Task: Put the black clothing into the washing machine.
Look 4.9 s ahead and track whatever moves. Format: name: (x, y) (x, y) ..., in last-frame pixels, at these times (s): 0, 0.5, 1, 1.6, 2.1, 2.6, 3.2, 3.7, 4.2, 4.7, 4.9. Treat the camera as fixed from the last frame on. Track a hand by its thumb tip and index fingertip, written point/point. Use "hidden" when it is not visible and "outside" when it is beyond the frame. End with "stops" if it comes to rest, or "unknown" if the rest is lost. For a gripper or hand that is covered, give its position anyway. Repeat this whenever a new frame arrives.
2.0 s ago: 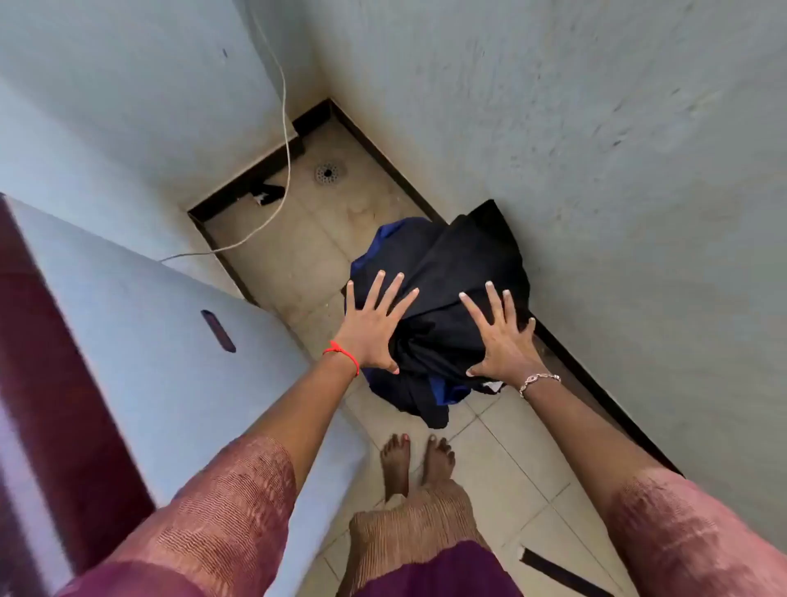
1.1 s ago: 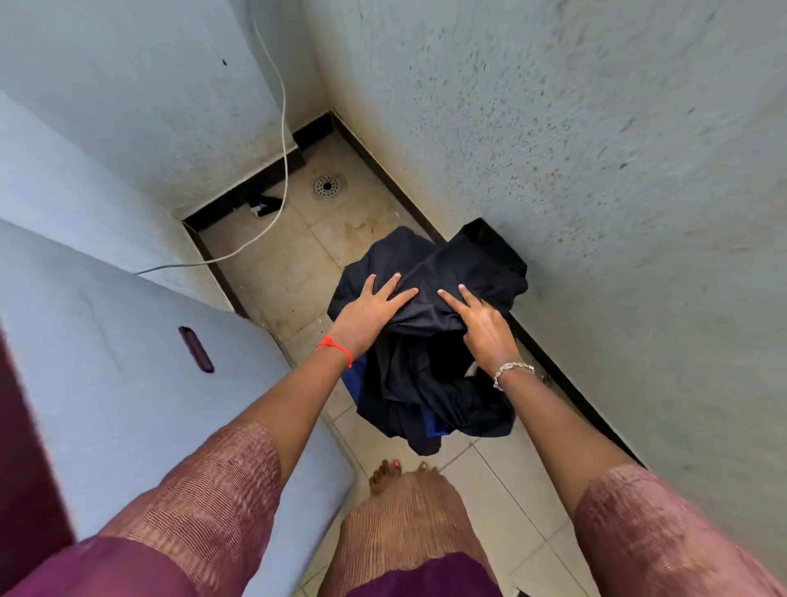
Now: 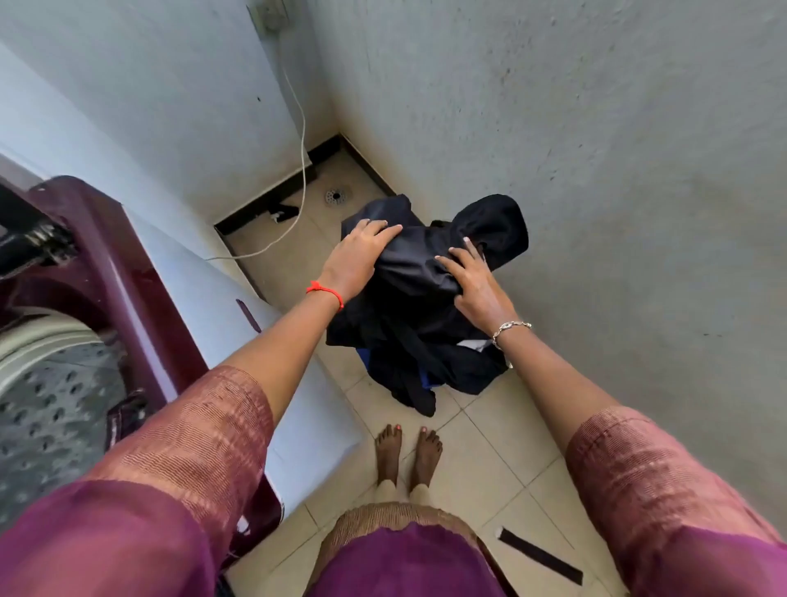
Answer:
charcoal black garment: (424, 277) (419, 299) (414, 295) (422, 250) (417, 248) (471, 211) (537, 183) (515, 184) (452, 148) (469, 181) (510, 122)
left hand: (356, 258)/(394, 217) (369, 307)/(399, 285) (368, 333)/(398, 301) (373, 229)/(383, 205) (387, 175)/(413, 170) (389, 285)/(354, 234) (394, 225)/(408, 224) (384, 123)/(396, 123) (389, 17)/(419, 32) (433, 60)/outside (352, 167)/(330, 136)
right hand: (469, 288)/(441, 252) (420, 373)/(428, 317) (449, 347)/(419, 322) (478, 224)/(449, 202) (430, 197)/(418, 157) (546, 137)/(569, 135) (725, 121)/(722, 114) (677, 155)/(658, 137) (534, 105)/outside (578, 75)/(571, 99) (638, 54)/(635, 69)

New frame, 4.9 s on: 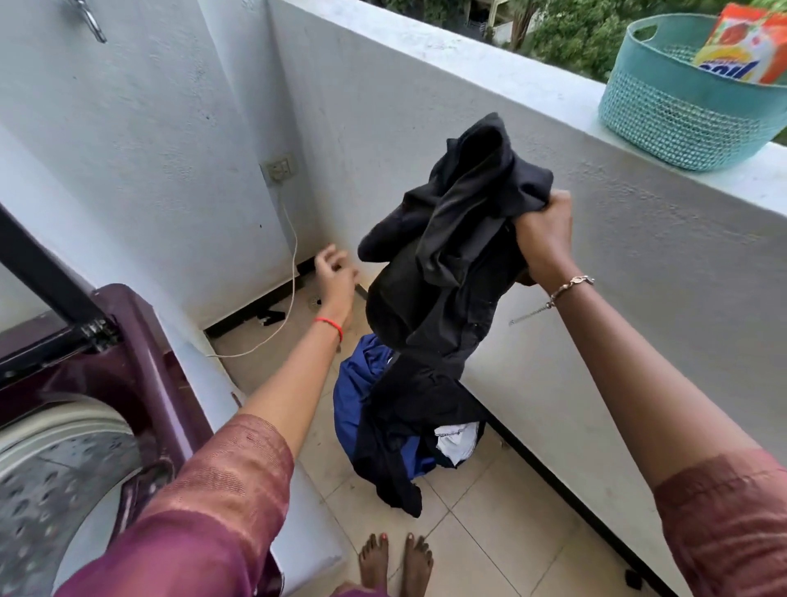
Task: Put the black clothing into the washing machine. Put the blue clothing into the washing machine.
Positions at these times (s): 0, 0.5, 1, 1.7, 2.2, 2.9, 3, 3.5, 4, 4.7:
charcoal black garment: (453, 244) (506, 244) (538, 265) (390, 232) outside outside outside outside (36, 529) hidden
left hand: (351, 272)/(335, 253) (430, 346)/(393, 354) (390, 328)/(404, 333) (291, 213)/(315, 179) outside outside outside outside (5, 572)/(2, 512) (211, 403)/(226, 365)
right hand: (515, 211)/(514, 218) (587, 199)/(567, 194) (621, 235)/(608, 228) (440, 223)/(422, 189) (77, 246)/outside outside outside (44, 505)/(17, 497) (85, 503)/(76, 481) (247, 388)/(247, 370)

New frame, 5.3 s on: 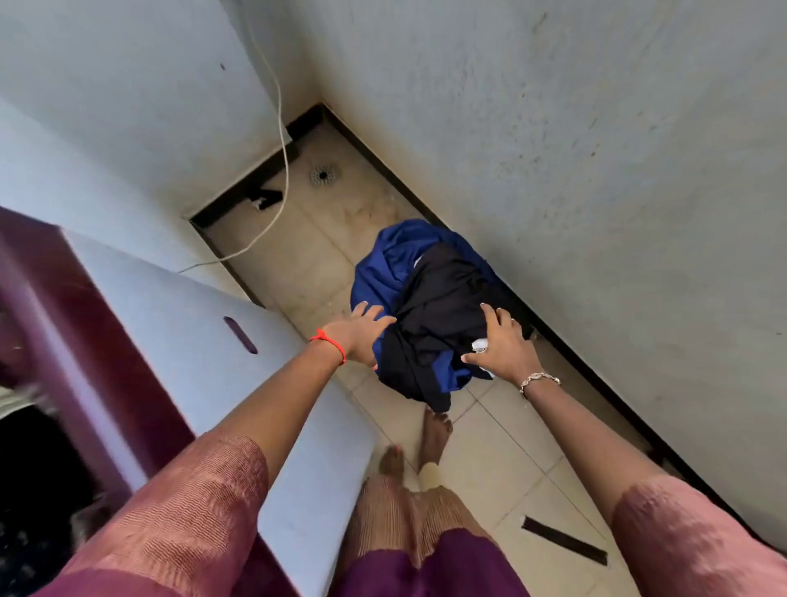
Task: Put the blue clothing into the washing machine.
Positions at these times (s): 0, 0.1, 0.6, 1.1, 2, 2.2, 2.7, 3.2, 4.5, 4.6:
black garment with white lining: (437, 318) (437, 318) (437, 318) (430, 309) (461, 184) (478, 190) (445, 226) hidden outside outside
left hand: (375, 364)/(391, 313) (384, 360)/(394, 317) (413, 342)/(392, 299) (401, 315)/(410, 309) (429, 69)/(438, 45) (408, 107)/(384, 36) (360, 270)/(366, 258) outside outside outside
right hand: (462, 357)/(486, 303) (463, 357)/(483, 301) (434, 322)/(434, 270) (460, 291)/(451, 282) (486, 119)/(486, 65) (578, 70)/(556, 24) (602, 86)/(600, 51) unknown

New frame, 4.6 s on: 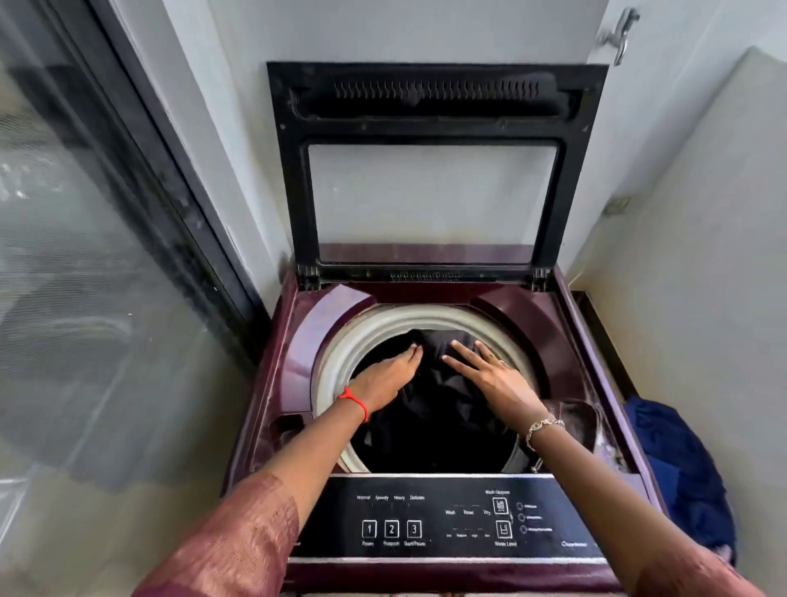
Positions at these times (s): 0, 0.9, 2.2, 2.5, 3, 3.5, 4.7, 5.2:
black garment with white lining: (428, 400) (451, 421) hidden hidden hidden hidden hidden hidden
royal blue cloth with metal eyelets: (679, 468) (679, 468) (679, 468) (679, 468) (702, 462) (710, 458) (753, 447) (722, 459)
left hand: (386, 370)/(423, 335) (495, 358)/(495, 335) (652, 493)/(693, 467) (615, 484)/(658, 466) (600, 484)/(647, 475) (605, 458)/(658, 445) (639, 438)/(646, 440) (611, 459)/(624, 456)
right hand: (487, 378)/(444, 348) (505, 366)/(502, 332) (700, 533)/(723, 503) (627, 523)/(658, 494) (669, 541)/(666, 496) (689, 492)/(706, 447) (752, 509)/(724, 464) (713, 520)/(706, 469)

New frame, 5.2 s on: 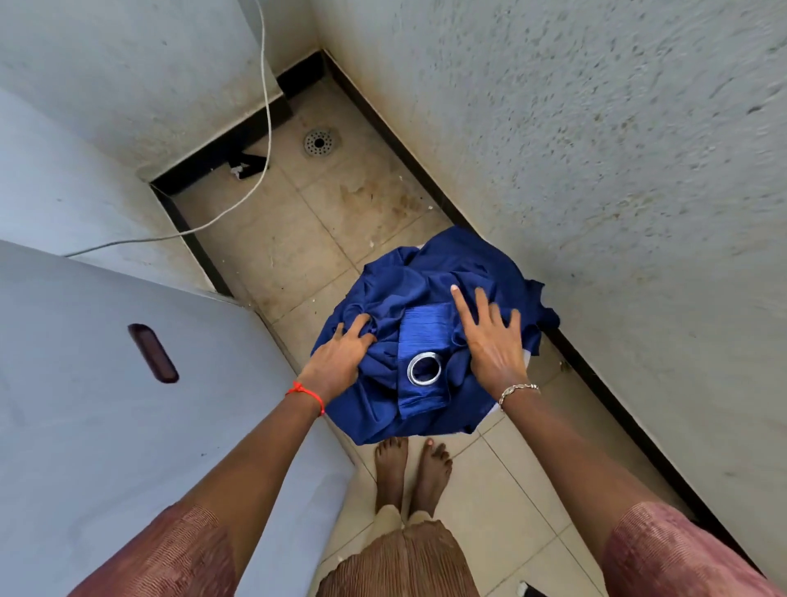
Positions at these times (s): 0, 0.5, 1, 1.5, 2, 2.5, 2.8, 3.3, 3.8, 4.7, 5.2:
royal blue cloth with metal eyelets: (424, 335) (424, 328) (431, 336) (403, 363) hidden hidden hidden hidden outside outside outside
left hand: (348, 355)/(369, 331) (382, 362)/(366, 295) (349, 368)/(373, 343) (252, 348)/(294, 316) unknown
right hand: (488, 354)/(464, 291) (457, 339)/(443, 282) (474, 329)/(449, 306) (516, 314)/(481, 285) unknown

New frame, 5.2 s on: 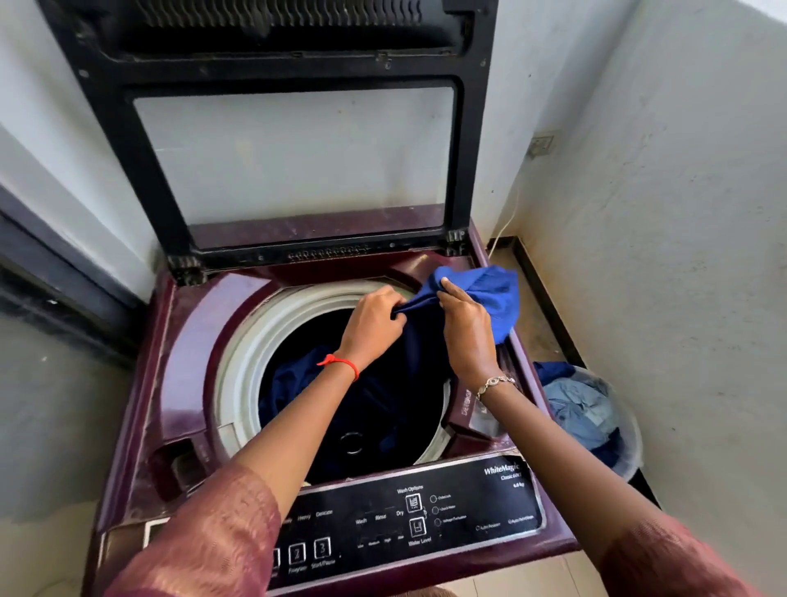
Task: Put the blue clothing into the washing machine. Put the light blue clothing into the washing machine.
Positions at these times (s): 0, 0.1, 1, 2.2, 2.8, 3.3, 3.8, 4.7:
royal blue cloth with metal eyelets: (400, 363) (380, 367) (359, 392) stops
light blue denim garment: (580, 410) (580, 410) (580, 410) (580, 410) (580, 410) (580, 410) (586, 409) (720, 336)
left hand: (395, 313)/(401, 309) (366, 315)/(373, 310) (360, 365)/(366, 346) (617, 396)/(613, 387) (558, 414)/(595, 400) (545, 423)/(567, 393) (562, 404)/(581, 397) (649, 331)/(680, 315)
right hand: (452, 311)/(439, 292) (424, 307)/(411, 292) (394, 356)/(399, 348) (710, 458)/(716, 469) (602, 447)/(609, 405) (566, 435)/(578, 396) (601, 429)/(588, 400) (759, 359)/(740, 310)

